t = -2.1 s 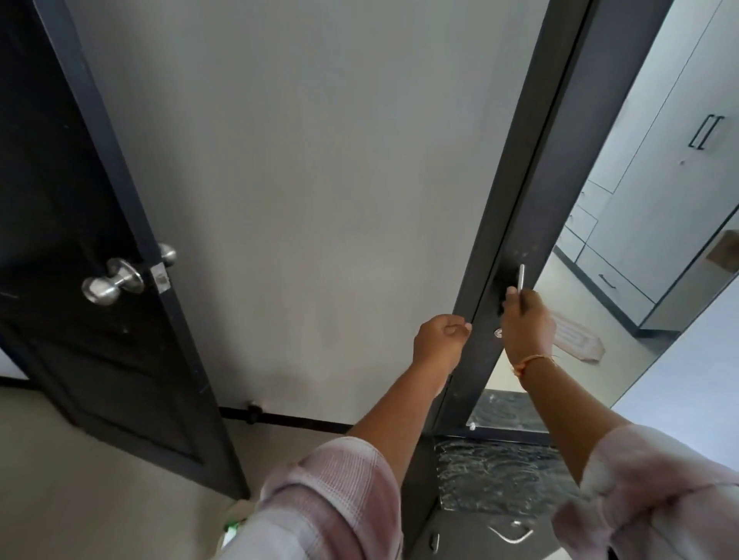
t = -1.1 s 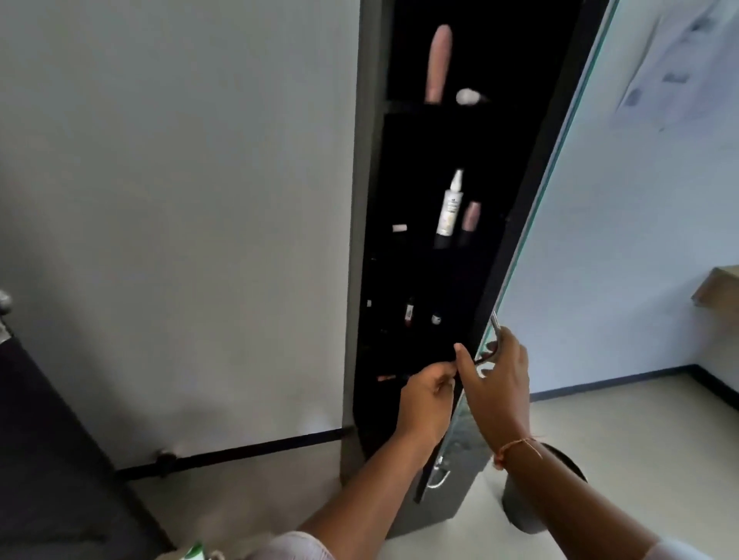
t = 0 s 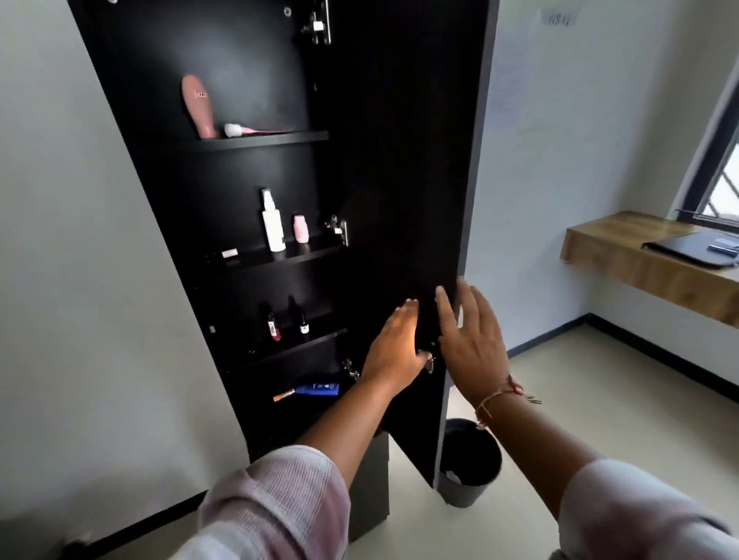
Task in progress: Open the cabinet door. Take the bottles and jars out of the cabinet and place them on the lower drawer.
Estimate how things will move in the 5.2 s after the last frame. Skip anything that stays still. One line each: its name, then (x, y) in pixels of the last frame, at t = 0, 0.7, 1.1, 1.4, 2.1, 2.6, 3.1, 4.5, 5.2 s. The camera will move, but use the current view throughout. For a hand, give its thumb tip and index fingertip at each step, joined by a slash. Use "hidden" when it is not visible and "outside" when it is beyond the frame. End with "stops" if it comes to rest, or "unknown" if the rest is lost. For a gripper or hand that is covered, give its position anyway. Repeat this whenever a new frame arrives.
black mirrored cabinet door: (410, 219) (401, 263) stops
tall peach bottle: (199, 106) (199, 106) (199, 106) (199, 106) (197, 102) (206, 99) (184, 97) (267, 437) (267, 444)
pink squeeze tube: (256, 132) (256, 132) (256, 132) (256, 132) (247, 131) (247, 133) (259, 115) (310, 442) (299, 454)
left hand: (430, 349)/(415, 297) (373, 337)/(340, 294) (296, 325)/(254, 294) (257, 293)/(225, 271) (205, 111)/(180, 107) (217, 112)/(197, 110) (199, 107)/(180, 102) (277, 434)/(264, 434) (275, 438)/(263, 434)
right hand: (451, 336)/(449, 289) (374, 336)/(389, 292) (309, 308)/(336, 272) (272, 279)/(297, 255) (209, 131)/(230, 127) (219, 129)/(223, 127) (225, 126)/(226, 115) (305, 427)/(305, 422) (290, 434)/(296, 428)

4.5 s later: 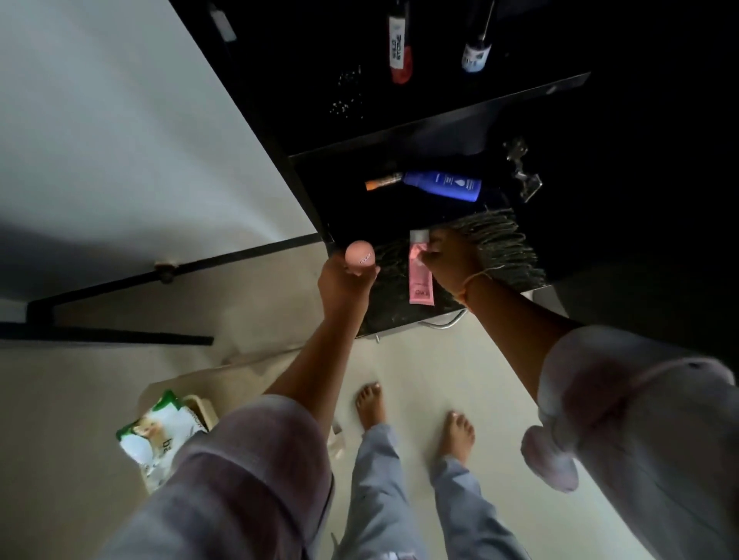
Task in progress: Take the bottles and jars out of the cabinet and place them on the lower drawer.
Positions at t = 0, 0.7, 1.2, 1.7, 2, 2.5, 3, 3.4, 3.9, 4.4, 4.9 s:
pink squeeze tube: (420, 270) (400, 275) stops
red perfume bottle with black cap: (398, 42) (398, 42) (398, 42) (398, 42) (398, 42) (395, 30) (392, 27) (392, 157) (370, 300) (367, 291) (369, 291)
small dark bottle with pale blue label: (477, 48) (477, 48) (477, 48) (477, 48) (477, 48) (485, 38) (476, 46) (467, 147) (436, 280) (426, 281) (424, 284)
left hand: (379, 268)/(358, 261) (372, 264)/(354, 252) (375, 275)/(344, 246) (426, 172)/(369, 136) (436, 64)/(392, 24) (427, 34)/outside (425, 33)/(402, 31) (421, 170)/(399, 168) (387, 307)/(375, 295) (379, 299)/(372, 288) (391, 298)/(376, 292)
right hand: (421, 258)/(421, 246) (393, 256)/(401, 247) (395, 253)/(410, 234) (450, 171)/(484, 129) (487, 76)/(527, 35) (460, 52)/(494, 2) (467, 48)/(474, 32) (454, 161)/(467, 149) (431, 289)/(436, 280) (423, 286)/(423, 282) (422, 294)/(422, 275)

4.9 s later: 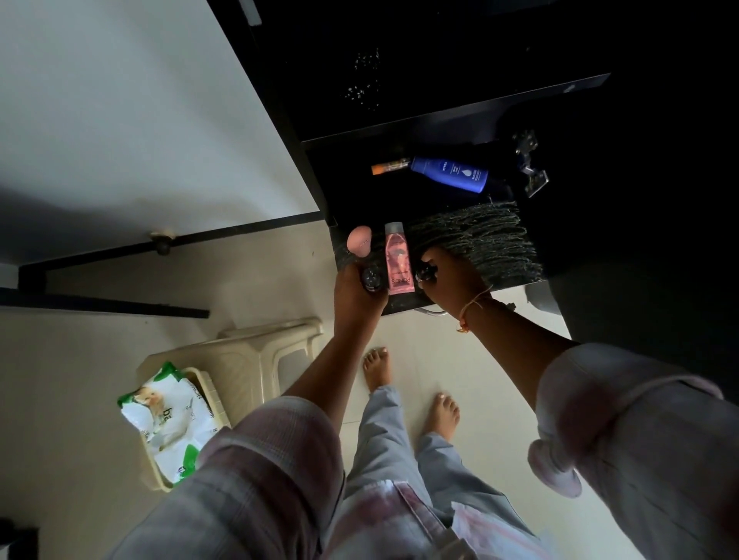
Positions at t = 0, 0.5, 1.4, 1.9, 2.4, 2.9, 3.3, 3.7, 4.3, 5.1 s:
dark nail polish with pale cap: outside outside outside outside hidden (379, 256) (367, 246) (419, 224) (425, 227) (423, 232)
white spray bottle: hidden hidden hidden hidden hidden (493, 236) (451, 239) (447, 239) (445, 244) (444, 246)
left hand: (392, 285)/(378, 278) (405, 239)/(363, 210) unknown
right hand: (422, 282)/(423, 263) (434, 227)/(468, 189) unknown

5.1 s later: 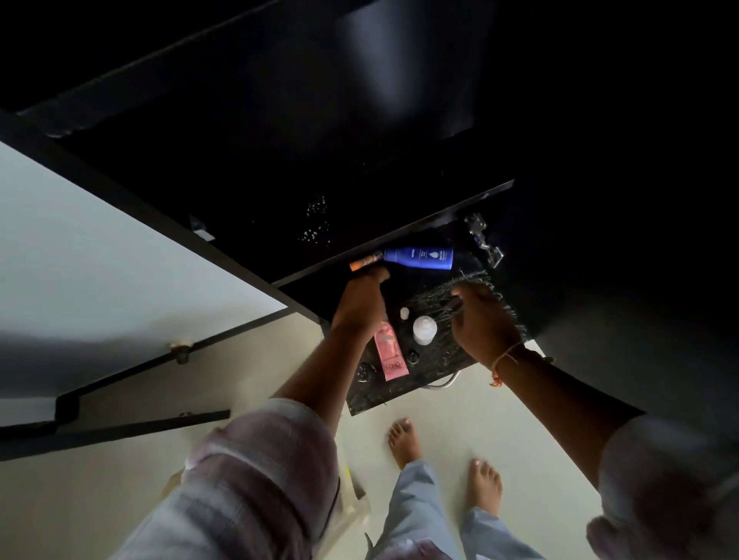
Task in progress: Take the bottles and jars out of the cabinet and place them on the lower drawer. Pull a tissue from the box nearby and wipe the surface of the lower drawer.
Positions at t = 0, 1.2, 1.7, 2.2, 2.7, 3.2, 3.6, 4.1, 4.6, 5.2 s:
small tube with orange cap: (366, 261) (378, 270) (344, 324) (345, 376) (348, 362) stops
blue lotion bottle: (420, 257) (423, 271) (451, 303) (451, 331) stops
left hand: (373, 290)/(387, 271) (375, 275)/(365, 270) (353, 340)/(348, 343) (356, 381)/(355, 390) (353, 372)/(357, 372) (346, 374)/(348, 371) (344, 381)/(345, 376) (356, 422)/(335, 411) outside (195, 558)/(176, 553)
right hand: (458, 319)/(452, 291) (427, 289)/(442, 271) (450, 329)/(468, 313) (453, 342)/(464, 339) (455, 343)/(461, 340) (455, 343)/(461, 326) (459, 344)/(471, 328) (447, 400)/(457, 379) (295, 557)/(282, 548) outside/(211, 552)

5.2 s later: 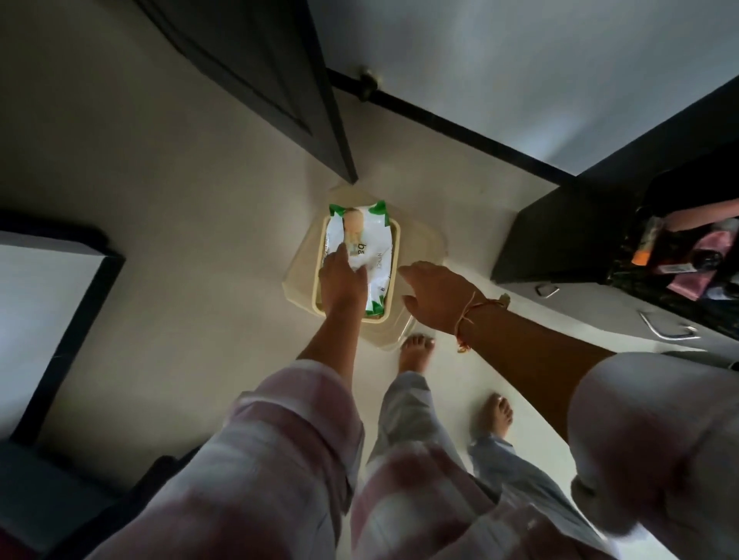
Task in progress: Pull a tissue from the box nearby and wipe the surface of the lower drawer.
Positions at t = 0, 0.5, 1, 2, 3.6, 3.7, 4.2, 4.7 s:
left hand: (362, 263)/(345, 246) (374, 266)/(347, 250) (352, 261)/(355, 259) (321, 253)/(322, 256) outside outside outside outside
right hand: (402, 295)/(402, 272) (403, 288)/(406, 267) (385, 294)/(388, 276) (366, 302)/(374, 268) outside outside outside outside

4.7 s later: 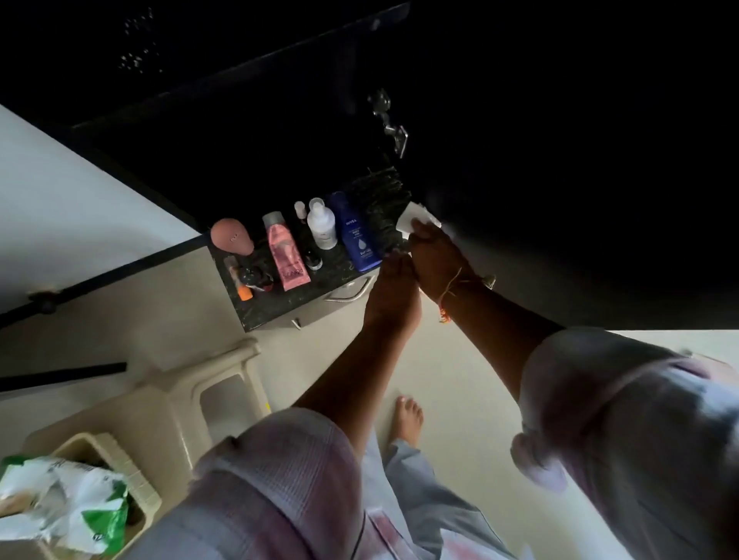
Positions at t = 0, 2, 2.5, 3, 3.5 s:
white tissue: (418, 222) (388, 221) (397, 202) (400, 228) (380, 167)
left hand: (411, 284)/(404, 249) (378, 322)/(356, 282) (377, 317)/(358, 282) stops
right hand: (415, 248)/(411, 229) (394, 249)/(384, 227) (397, 229)/(389, 207) (416, 230)/(385, 242) (384, 198)/(380, 184)

